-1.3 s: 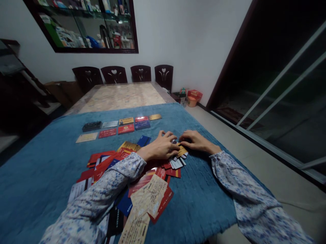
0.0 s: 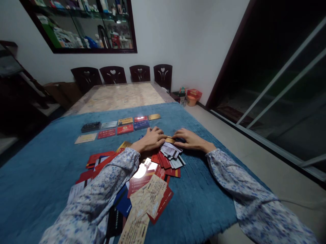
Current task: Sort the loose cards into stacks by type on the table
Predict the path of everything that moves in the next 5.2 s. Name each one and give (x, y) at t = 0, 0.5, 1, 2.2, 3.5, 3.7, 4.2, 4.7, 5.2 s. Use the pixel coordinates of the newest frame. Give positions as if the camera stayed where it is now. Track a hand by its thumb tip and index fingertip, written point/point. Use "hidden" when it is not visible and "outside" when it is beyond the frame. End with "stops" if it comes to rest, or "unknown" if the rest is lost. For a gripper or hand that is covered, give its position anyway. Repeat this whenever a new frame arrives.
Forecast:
bunch of gold cards: (170, 140) (167, 137) (167, 133) (167, 129) stops
left hand: (166, 140)/(168, 140) (162, 136)/(166, 137) (158, 132)/(162, 135) (160, 132)/(164, 131) (157, 132)/(161, 128) (156, 132)/(161, 128) (156, 134)/(160, 127) (156, 135)/(160, 127) (158, 136)/(161, 127)
right hand: (173, 144)/(170, 141) (173, 138)/(170, 140) (173, 132)/(172, 135) (173, 130)/(172, 129) (175, 130)/(169, 128) (175, 131)/(169, 128) (173, 134)/(168, 126) stops

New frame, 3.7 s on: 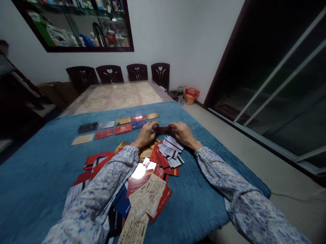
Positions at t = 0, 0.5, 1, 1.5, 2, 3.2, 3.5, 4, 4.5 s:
bunch of gold cards: (162, 130) (162, 129) (162, 129) (163, 129) (161, 128) (152, 116) stops
left hand: (154, 132)/(159, 127) (154, 134)/(158, 127) (155, 134)/(159, 126) (157, 135)/(159, 126) (155, 134)/(156, 127) (149, 122)/(149, 119) stops
right hand: (173, 130)/(167, 127) (171, 133)/(166, 125) (170, 133)/(165, 124) (170, 134)/(166, 124) (168, 132)/(166, 127) (160, 119)/(157, 116) stops

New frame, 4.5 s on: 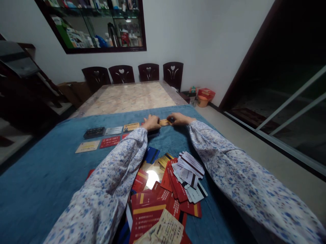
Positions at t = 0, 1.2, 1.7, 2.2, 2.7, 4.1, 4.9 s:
left hand: (159, 128)/(160, 125) (161, 127)/(162, 124) (164, 128)/(167, 124) (170, 137)/(174, 131) (177, 146)/(180, 141) (183, 163)/(187, 160) (182, 165)/(183, 161)
right hand: (172, 125)/(166, 121) (172, 124)/(168, 119) (178, 122)/(176, 123) (185, 129)/(182, 131) (192, 138)/(189, 140) (194, 163)/(189, 160) (192, 171)/(188, 162)

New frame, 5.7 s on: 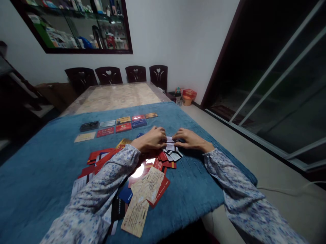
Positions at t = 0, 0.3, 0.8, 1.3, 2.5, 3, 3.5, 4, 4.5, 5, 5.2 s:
bunch of white cards: (170, 141) (170, 141) (171, 139) (170, 139) (170, 137) (171, 136) (170, 134) (170, 133) (169, 131) stops
left hand: (166, 144)/(164, 146) (166, 143)/(164, 145) (166, 140)/(163, 144) (165, 139)/(165, 143) (163, 135)/(163, 139) (162, 134)/(164, 136) (162, 133)/(166, 132) (161, 132)/(166, 130) (160, 134)/(166, 128) (160, 136)/(164, 127) (160, 136)/(163, 127)
right hand: (174, 145)/(171, 143) (173, 144)/(173, 145) (173, 139)/(173, 142) (173, 139)/(173, 142) (175, 138)/(172, 140) (177, 135)/(174, 137) (176, 133)/(173, 133) (176, 132)/(172, 130) (175, 136)/(170, 128) stops

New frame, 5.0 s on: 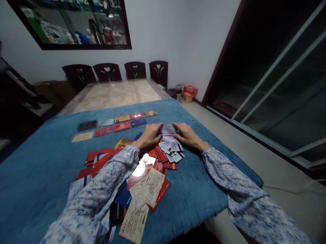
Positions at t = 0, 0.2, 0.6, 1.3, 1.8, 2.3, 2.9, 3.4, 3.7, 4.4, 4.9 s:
bunch of white cards: (169, 129) (168, 130) (168, 130) (165, 130) (153, 132) (136, 131) (118, 128) (108, 125) (105, 123) stops
left hand: (160, 135)/(164, 125) (160, 135)/(163, 125) (160, 135)/(163, 127) (158, 136)/(159, 132) (146, 137)/(148, 131) (129, 137)/(133, 131) (113, 135)/(116, 127) (104, 132)/(107, 125) (100, 129)/(103, 124) (100, 130)/(103, 128) (100, 130)/(105, 127)
right hand: (173, 135)/(170, 125) (173, 135)/(170, 124) (174, 135)/(170, 125) (171, 136)/(169, 128) (160, 136)/(159, 129) (145, 136)/(144, 129) (129, 132)/(129, 127) (118, 129)/(118, 123) (114, 127)/(115, 122) stops

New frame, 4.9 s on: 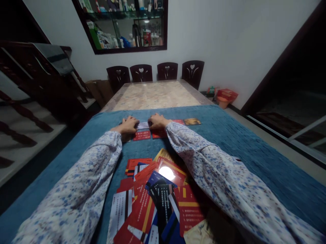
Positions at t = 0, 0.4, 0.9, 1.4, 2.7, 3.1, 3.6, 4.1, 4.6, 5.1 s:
bunch of white striped cards: (246, 181) (246, 181) (246, 181) (246, 181) (246, 181) (246, 181) (247, 172) (248, 173) (249, 173) (255, 172)
left hand: (136, 130)/(139, 126) (136, 130)/(139, 128) (139, 126)/(142, 123) (150, 129)/(152, 129) (201, 151)/(202, 150) (216, 159)/(215, 157) (224, 168)/(221, 162) (224, 166)/(219, 163) (222, 167)/(214, 164) (221, 159)/(213, 161)
right hand: (150, 128)/(149, 126) (150, 129)/(149, 126) (151, 125)/(149, 122) (166, 124)/(162, 125) (214, 143)/(211, 145) (227, 151)/(224, 152) (234, 163)/(227, 155) (237, 167)/(226, 159) (233, 166)/(223, 159) (233, 165)/(224, 159)

